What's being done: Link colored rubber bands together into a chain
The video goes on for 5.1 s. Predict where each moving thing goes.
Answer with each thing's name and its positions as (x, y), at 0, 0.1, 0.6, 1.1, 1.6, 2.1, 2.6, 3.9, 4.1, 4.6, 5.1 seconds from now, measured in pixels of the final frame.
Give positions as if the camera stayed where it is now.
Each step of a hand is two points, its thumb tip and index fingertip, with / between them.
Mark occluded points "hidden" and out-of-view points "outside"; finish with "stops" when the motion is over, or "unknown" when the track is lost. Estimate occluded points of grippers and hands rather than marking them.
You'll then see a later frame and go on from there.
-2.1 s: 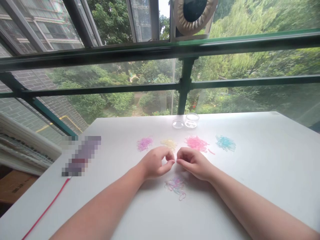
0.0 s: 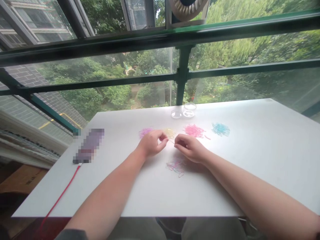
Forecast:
purple rubber band: (171, 142) (172, 141) (173, 142) (172, 143) (171, 142) (155, 135) (147, 132) hidden hidden hidden hidden
left hand: (167, 141)/(166, 142) (168, 142)/(168, 143) (169, 144)/(168, 145) (168, 144)/(167, 145) (166, 142)/(165, 143) (154, 136)/(154, 137) (146, 133)/(146, 133) (159, 138)/(159, 139) (169, 149)/(170, 150) (176, 171)/(180, 161) (179, 167)/(179, 162)
right hand: (176, 147)/(178, 148) (177, 145)/(178, 145) (178, 142)/(178, 143) (177, 145)/(178, 145) (176, 146)/(177, 147) (180, 142)/(181, 143) (181, 140)/(183, 142) (188, 159)/(184, 157) (189, 161)/(186, 160) (189, 160)/(185, 162) (187, 152)/(187, 154)

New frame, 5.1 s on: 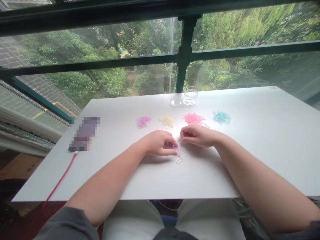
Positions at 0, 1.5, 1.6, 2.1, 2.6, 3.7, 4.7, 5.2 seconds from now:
purple rubber band: (181, 140) (173, 135) (173, 135) (174, 136) (174, 137) (175, 138) (175, 138) (173, 136)
left hand: (177, 155)/(177, 150) (172, 138)/(171, 139) (172, 137)/(171, 139) (172, 136)/(171, 139) (173, 138)/(171, 141) (173, 140)/(173, 141) (171, 140)/(170, 141) (169, 137)/(167, 138)
right hand: (186, 140)/(185, 142) (176, 137)/(176, 139) (177, 136)/(176, 138) (176, 138)/(177, 137) (177, 136)/(178, 138) (178, 137)/(178, 139) (179, 138)/(180, 139) (181, 138)/(181, 138)

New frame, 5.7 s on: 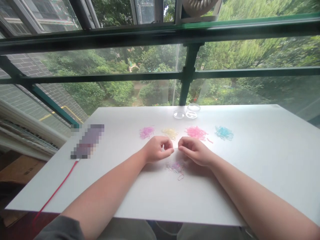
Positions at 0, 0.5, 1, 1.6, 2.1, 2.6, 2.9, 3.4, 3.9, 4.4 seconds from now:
purple rubber band: (176, 149) (174, 141) (174, 149) (174, 150) (175, 147) (174, 150) (174, 147) stops
left hand: (172, 151)/(171, 152) (171, 143)/(168, 145) (174, 150)/(171, 151) (173, 153)/(171, 154) (173, 153)/(171, 154) (172, 152)/(170, 153) stops
right hand: (180, 149)/(182, 151) (178, 148)/(178, 143) (176, 149)/(178, 149) (176, 148)/(180, 154) (178, 145)/(181, 149) (178, 150)/(179, 152) (179, 147)/(181, 148) (180, 144)/(181, 146) (182, 143)/(182, 144) (180, 146)/(182, 149)

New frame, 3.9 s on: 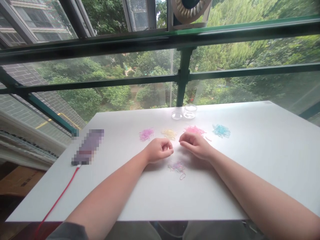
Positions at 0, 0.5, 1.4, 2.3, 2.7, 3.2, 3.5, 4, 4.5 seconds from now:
purple rubber band: (176, 147) (175, 148) (165, 138) (158, 128) hidden hidden hidden hidden hidden
left hand: (172, 152)/(170, 153) (171, 152)/(169, 153) (164, 137)/(164, 139) (155, 129)/(159, 128) (166, 144)/(164, 147) (167, 155)/(164, 156) (167, 153)/(164, 155) (169, 155)/(166, 157) (169, 155)/(167, 156)
right hand: (181, 144)/(182, 144) (180, 147)/(183, 149) (180, 152)/(181, 155) (181, 151)/(180, 154) (188, 155)/(185, 156) (189, 166)/(185, 163) (189, 161)/(186, 161) (190, 157)/(187, 158) (191, 163)/(190, 164)

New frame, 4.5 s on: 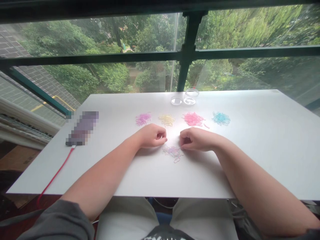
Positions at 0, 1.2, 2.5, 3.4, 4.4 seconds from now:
pink-purple rubber band: (180, 147) (172, 134) (173, 137) (173, 137) (171, 131)
left hand: (165, 141)/(162, 142) (169, 135)/(168, 136) (172, 138)/(172, 139) (171, 137)/(171, 138) (170, 131)/(169, 131)
right hand: (186, 149)/(185, 149) (174, 135)/(174, 136) (174, 140)/(174, 139) (175, 138)/(175, 138) (174, 134)/(174, 132)

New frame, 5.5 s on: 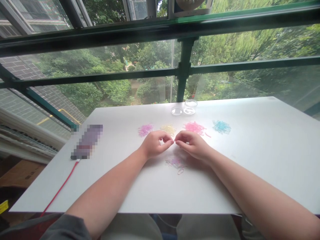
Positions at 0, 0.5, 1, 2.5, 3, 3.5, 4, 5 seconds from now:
pink-purple rubber band: (174, 141) (175, 140) (176, 143) (176, 142) (183, 135) (176, 142) (175, 143) (173, 146)
right hand: (177, 143)/(177, 144) (178, 142)/(178, 143) (179, 144)/(178, 145) (179, 143)/(180, 144) (185, 135)/(188, 137) (179, 143)/(181, 144) (178, 144)/(180, 145) (175, 147)/(177, 148)

